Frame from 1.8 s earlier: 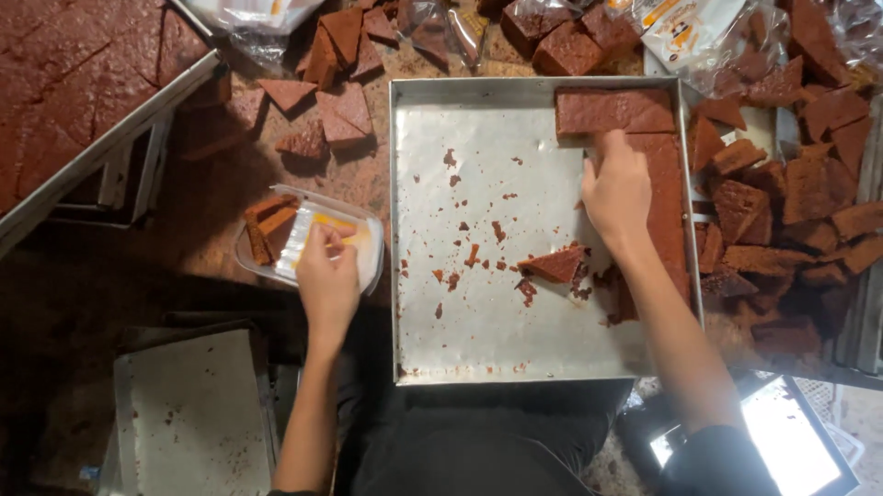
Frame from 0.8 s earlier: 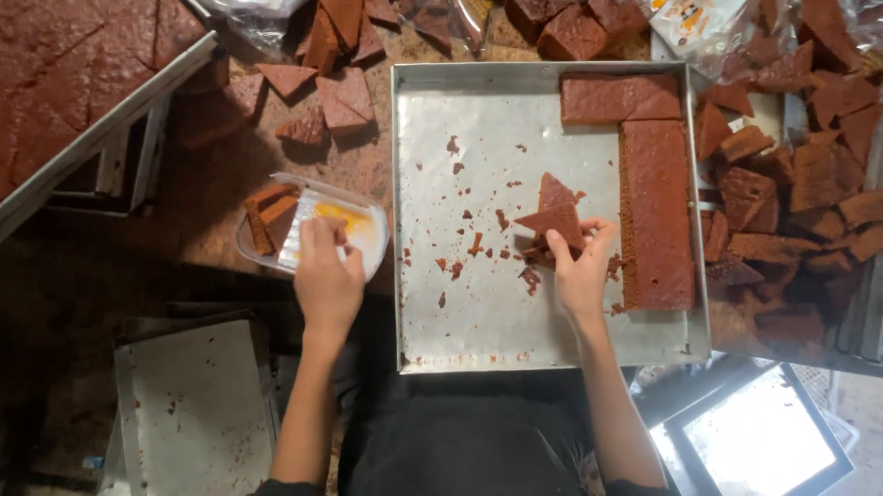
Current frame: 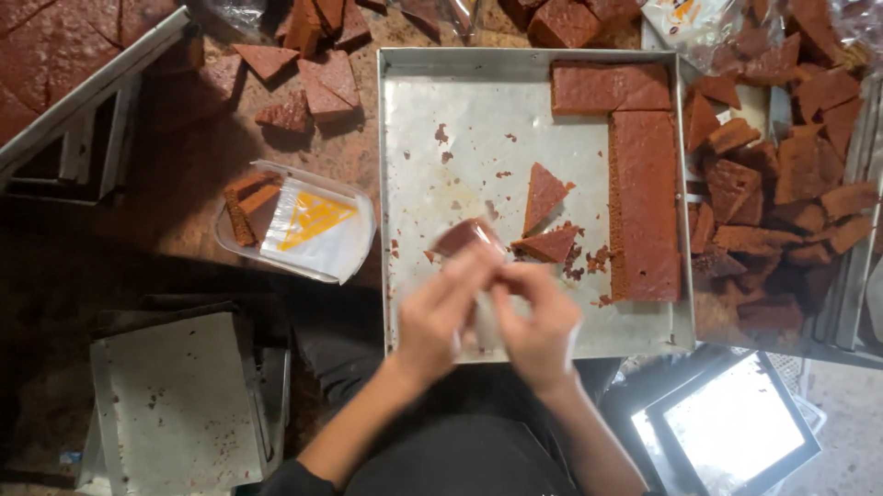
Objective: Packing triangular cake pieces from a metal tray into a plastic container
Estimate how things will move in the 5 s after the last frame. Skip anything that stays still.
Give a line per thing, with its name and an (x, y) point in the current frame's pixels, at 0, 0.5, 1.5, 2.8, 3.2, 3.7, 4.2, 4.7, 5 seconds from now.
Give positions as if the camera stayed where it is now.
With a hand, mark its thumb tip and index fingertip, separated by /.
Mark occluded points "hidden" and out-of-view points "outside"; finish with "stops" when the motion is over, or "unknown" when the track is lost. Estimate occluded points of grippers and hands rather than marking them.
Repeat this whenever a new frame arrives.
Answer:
triangular brown cake piece: (544, 196) (544, 196) (561, 212) (446, 261) (487, 250) hidden hidden hidden hidden
triangular brown cake piece: hidden hidden hidden hidden hidden hidden (647, 270) (647, 268) (672, 270)
clear wrapper with yellow print: hidden hidden (333, 229) (426, 244) (495, 246) hidden hidden hidden hidden
left hand: (480, 287)/(500, 260) (369, 233)/(361, 240) (340, 262)/(325, 254) (423, 274)/(441, 210) (504, 330)/(535, 316) (320, 241)/(313, 264) (373, 258)/(360, 255) (352, 252)/(338, 261) (337, 253)/(333, 259)
right hand: (499, 281)/(502, 271) (666, 157)/(684, 129) (553, 214)/(583, 213) (452, 292)/(447, 266) (470, 267)/(514, 234) (630, 194)/(666, 141) (598, 288)/(624, 267) (619, 275)/(636, 275) (646, 291)/(672, 267)

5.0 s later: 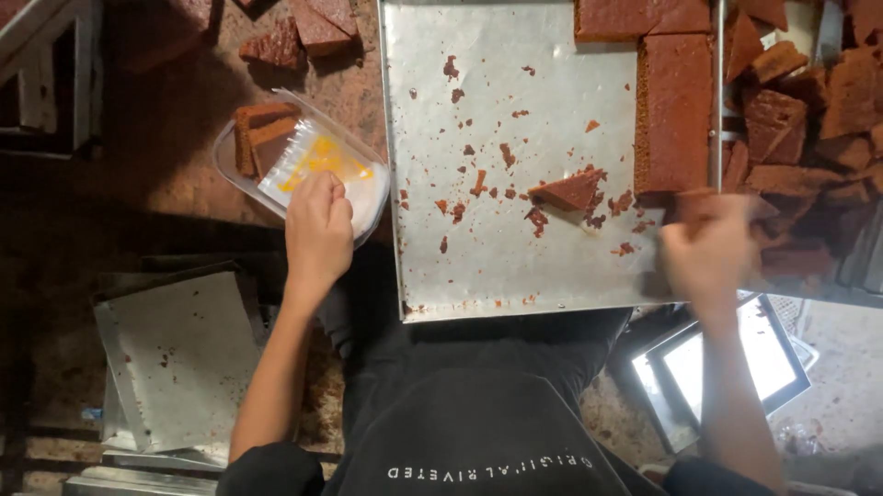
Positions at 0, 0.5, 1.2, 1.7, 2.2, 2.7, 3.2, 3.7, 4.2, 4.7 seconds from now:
triangular brown cake piece: (701, 209) (494, 224) (522, 219) (497, 208) hidden hidden hidden hidden hidden hidden
triangular brown cake piece: hidden hidden (557, 188) (557, 188) (557, 188) (523, 202) (538, 199) (500, 187) (453, 223) (548, 234)
clear wrapper with yellow print: hidden hidden (381, 172) (478, 188) hidden hidden hidden hidden hidden hidden
clear wrapper with yellow print: hidden hidden hidden hidden hidden hidden hidden (342, 164) (433, 191) (548, 249)
left hand: (339, 203)/(335, 210) (335, 192)/(338, 174) (384, 201)/(396, 167) (504, 226)/(531, 171) (377, 178)/(376, 163) (381, 192)/(375, 194) (348, 202)/(336, 197) (356, 202)/(371, 186) (430, 221)/(448, 159) (518, 312)/(540, 276)
right hand: (670, 234)/(699, 207) (500, 255)/(514, 241) (537, 264)/(574, 219) (519, 242)/(519, 215) (756, 144)/outside (524, 234)/(534, 193) (519, 219)/(560, 160) (514, 212)/(524, 168) (454, 255)/(452, 232) (529, 264)/(517, 237)

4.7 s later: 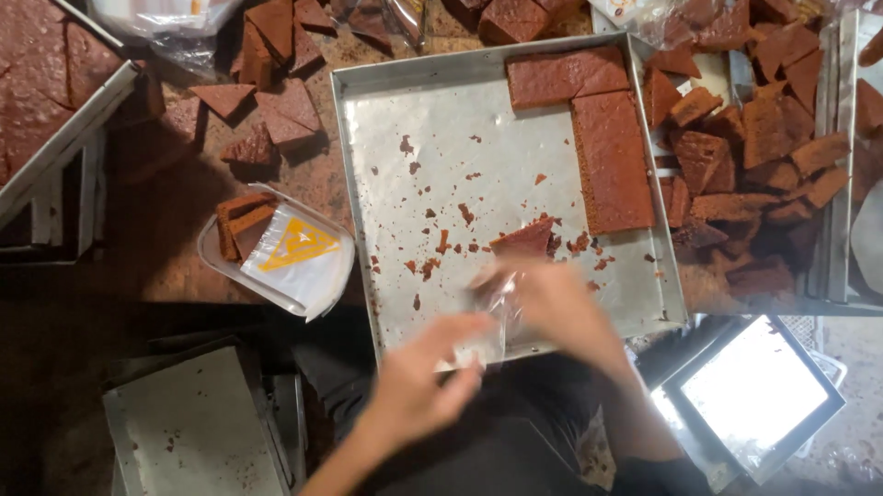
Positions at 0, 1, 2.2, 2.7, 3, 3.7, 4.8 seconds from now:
triangular brown cake piece: hidden (613, 208) (401, 312) (455, 251) (434, 283) (354, 280) hidden
triangular brown cake piece: hidden hidden (370, 285) (418, 282) stops
left hand: (473, 363)/(487, 327) (345, 255)/(321, 287) (323, 266)/(316, 248) (339, 274)/(316, 254) (317, 247)/(310, 274) (337, 295)/(335, 249) (327, 261)/(303, 293)
right hand: (484, 315)/(471, 291) (581, 223)/(607, 215) (402, 322)/(428, 302) (461, 256)/(484, 244) (428, 294)/(452, 278) (358, 309)/(366, 277) (563, 182)/(584, 167)

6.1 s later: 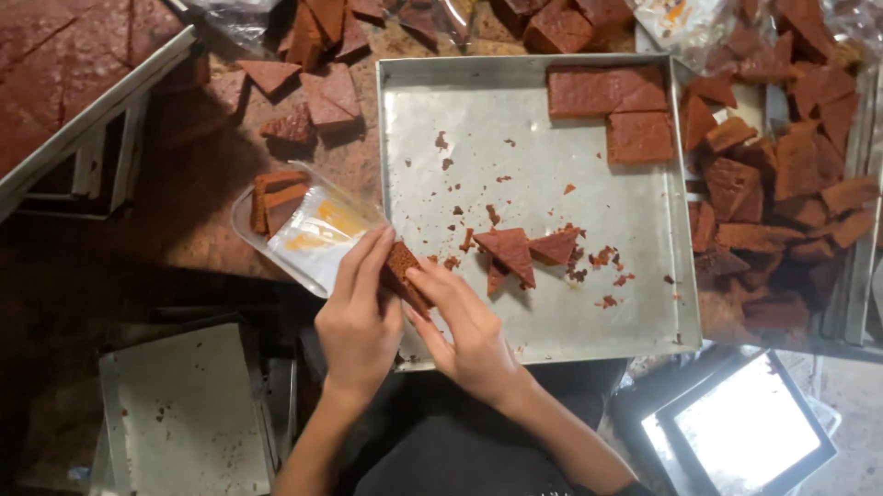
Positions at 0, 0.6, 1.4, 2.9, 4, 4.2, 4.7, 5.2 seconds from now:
triangular brown cake piece: (497, 274) (497, 274) (497, 274) (497, 274) (474, 254) (458, 274) (471, 267) (386, 266)
triangular brown cake piece: (508, 251) (508, 251) (504, 227) (408, 274) hidden hidden hidden hidden
clear wrapper with yellow print: hidden hidden hidden hidden hidden hidden (327, 229) (362, 218)
left hand: (382, 281)/(393, 234) (375, 257)/(364, 243) (338, 270)/(328, 262) (404, 275)/(407, 237) (352, 233)/(334, 254) (373, 248)/(362, 254) (331, 254)/(326, 256) (371, 277)/(379, 226)
right hand: (405, 310)/(406, 274) (653, 188)/(842, 192) (517, 239)/(527, 217) (420, 304)/(411, 287) (470, 274)/(480, 245) (436, 289)/(453, 259) (455, 282)/(479, 246) (399, 293)/(386, 274)

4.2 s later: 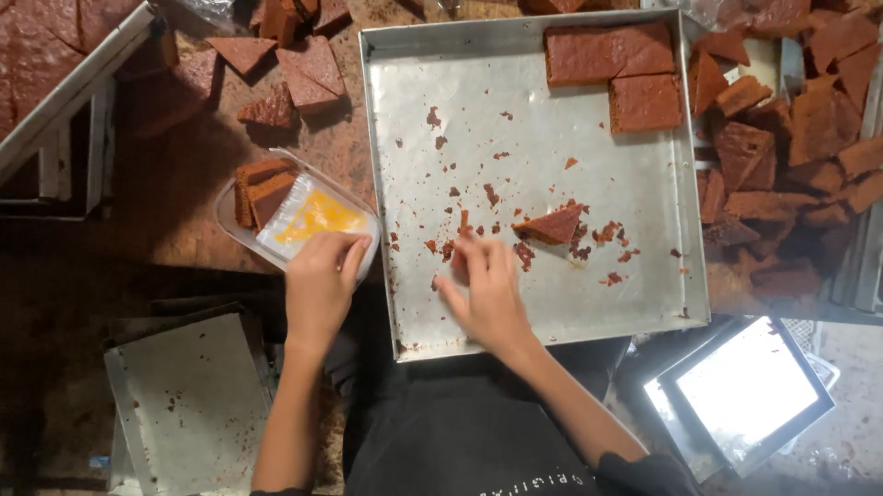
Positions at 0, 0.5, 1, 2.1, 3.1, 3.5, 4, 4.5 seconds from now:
triangular brown cake piece: (461, 262) (475, 255) (386, 262) hidden hidden hidden hidden hidden
triangular brown cake piece: hidden hidden hidden hidden (502, 196) (491, 219) (420, 251) (364, 253)
clear wrapper with yellow print: hidden (322, 222) (359, 213) hidden hidden hidden hidden hidden
left hand: (371, 240)/(361, 246) (328, 248)/(323, 251) (371, 273)/(377, 221) (502, 334)/(489, 312) (375, 248)/(356, 255) (341, 260)/(331, 254) (329, 242)/(343, 236) (353, 269)/(360, 215)
right hand: (439, 278)/(455, 247) (458, 272)/(482, 232) (401, 289)/(387, 271) (602, 38)/(646, 21) (462, 228)/(481, 214) (488, 232)/(503, 208) (430, 280)/(459, 251) (374, 288)/(370, 263)

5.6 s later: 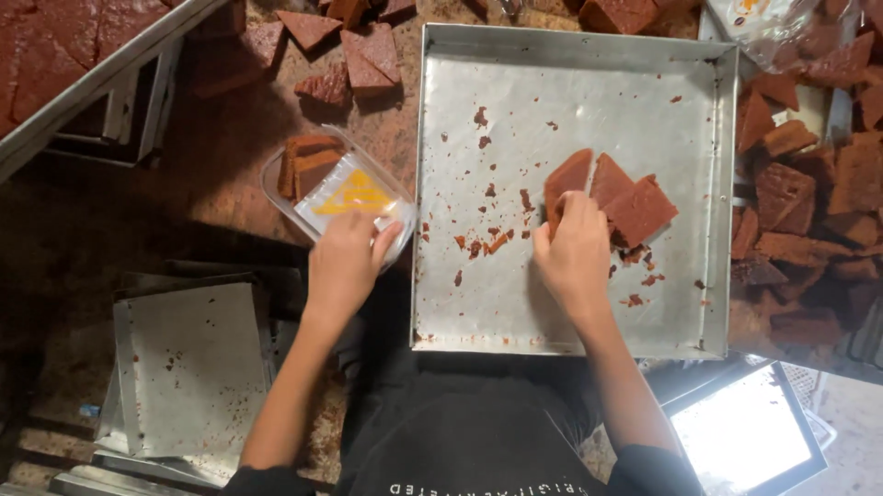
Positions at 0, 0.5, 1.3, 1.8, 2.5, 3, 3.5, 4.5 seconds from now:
triangular brown cake piece: (557, 201) (516, 214) (458, 242) hidden hidden hidden hidden hidden
triangular brown cake piece: (574, 171) (574, 171) (574, 171) (574, 171) (537, 186) (407, 233) (420, 225) hidden
clear wrapper with yellow print: hidden (355, 198) (443, 204) (531, 90) hidden hidden hidden hidden
clear wrapper with yellow print: hidden hidden hidden hidden (356, 197) (368, 194) (428, 209) hidden
left hand: (400, 229)/(377, 230) (376, 234)/(365, 229) (439, 249)/(457, 204) (409, 237)/(411, 235) (368, 225)/(361, 219) (386, 237)/(398, 190) (443, 249)/(463, 217) (406, 230)/(356, 259)
right hand: (548, 229)/(560, 211) (527, 218)/(534, 189) (462, 268)/(471, 242) (568, 235)/(569, 224) (530, 207)/(547, 181) (418, 271)/(419, 236) (463, 265)/(456, 248) (589, 183)/(615, 168)

